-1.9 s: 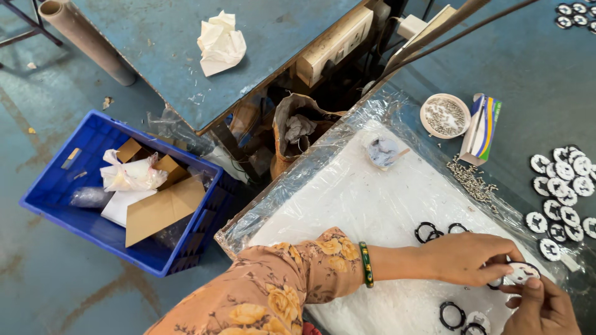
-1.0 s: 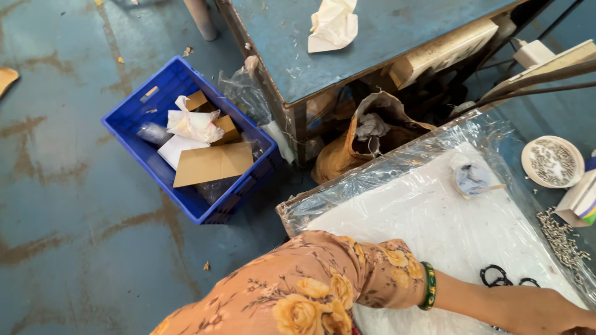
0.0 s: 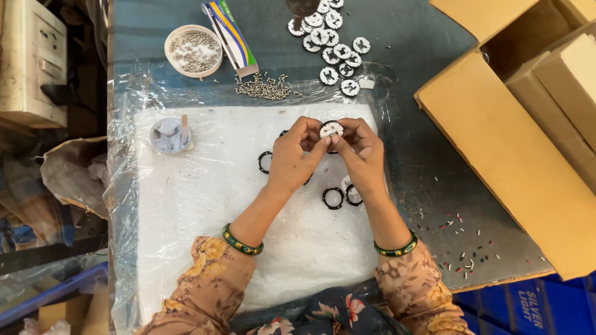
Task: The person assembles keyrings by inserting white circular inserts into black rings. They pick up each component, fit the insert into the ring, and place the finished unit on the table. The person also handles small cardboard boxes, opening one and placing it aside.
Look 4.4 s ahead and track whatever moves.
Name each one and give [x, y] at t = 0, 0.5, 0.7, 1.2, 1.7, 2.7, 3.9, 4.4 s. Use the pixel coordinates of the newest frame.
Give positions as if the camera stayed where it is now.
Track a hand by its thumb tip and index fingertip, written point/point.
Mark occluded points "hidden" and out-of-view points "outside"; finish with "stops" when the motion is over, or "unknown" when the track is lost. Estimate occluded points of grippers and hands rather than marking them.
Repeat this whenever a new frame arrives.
black ring with white insert fitted: [332, 131] [328, 136] [329, 137] [338, 137] [324, 88] stops
black plastic ring: hidden hidden hidden [334, 152] [334, 152] [327, 143] [332, 139] [323, 144]
white circular insert: [349, 184] [349, 184] [349, 184] [349, 184] [349, 184] [357, 186] [348, 136] [340, 136]
left hand: [328, 140]/[322, 133] [321, 134]/[320, 135] [322, 132]/[319, 136] [308, 123]/[307, 119] [307, 121]/[308, 118] [327, 137]/[328, 131] [328, 153]/[333, 132] [317, 147]/[323, 130]
right hand: [335, 136]/[337, 126] [335, 131]/[332, 129] [334, 130]/[333, 130] [345, 129]/[347, 121] [367, 145]/[367, 138] [352, 181]/[362, 176] [353, 133]/[353, 137] [344, 137]/[344, 133]

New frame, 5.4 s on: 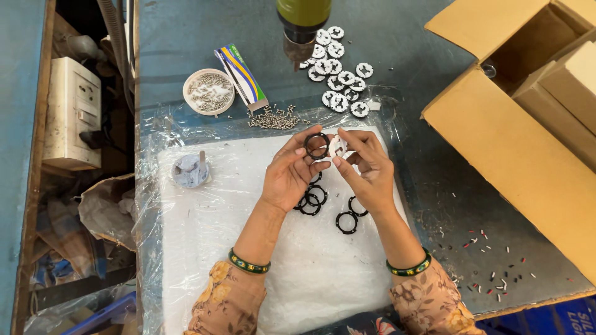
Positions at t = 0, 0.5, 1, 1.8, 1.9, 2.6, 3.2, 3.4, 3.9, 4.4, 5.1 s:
black plastic ring: [318, 146] [321, 146] [321, 147] [320, 148] [320, 147] [331, 151] [333, 153] [334, 153] [337, 155] [336, 151] [328, 150]
left hand: [301, 149]/[318, 128] [305, 150]/[321, 128] [307, 151]/[322, 129] [306, 152]/[320, 130] [306, 152]/[320, 130] [321, 163]/[328, 135] [324, 166]/[331, 139] [323, 166]/[331, 140] [323, 164]/[335, 141] [326, 149]/[332, 137] [324, 150]/[329, 140]
right hand: [335, 160]/[341, 131] [331, 166]/[344, 136] [330, 166]/[342, 137] [331, 164]/[342, 135] [331, 164]/[341, 136] [327, 165]/[342, 141] [325, 168]/[341, 143] [325, 168]/[341, 144] [326, 166]/[346, 143] [329, 159]/[344, 138] [330, 148]/[335, 146]

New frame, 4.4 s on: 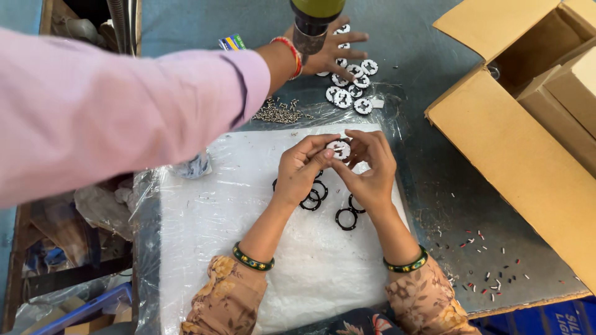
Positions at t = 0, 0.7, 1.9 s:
black plastic ring: [338, 150] [330, 148] [332, 137]
white circular insert: [338, 150] [330, 149] [332, 137]
right hand: [331, 158]/[347, 137] [333, 147]/[337, 145] [342, 139]/[340, 135]

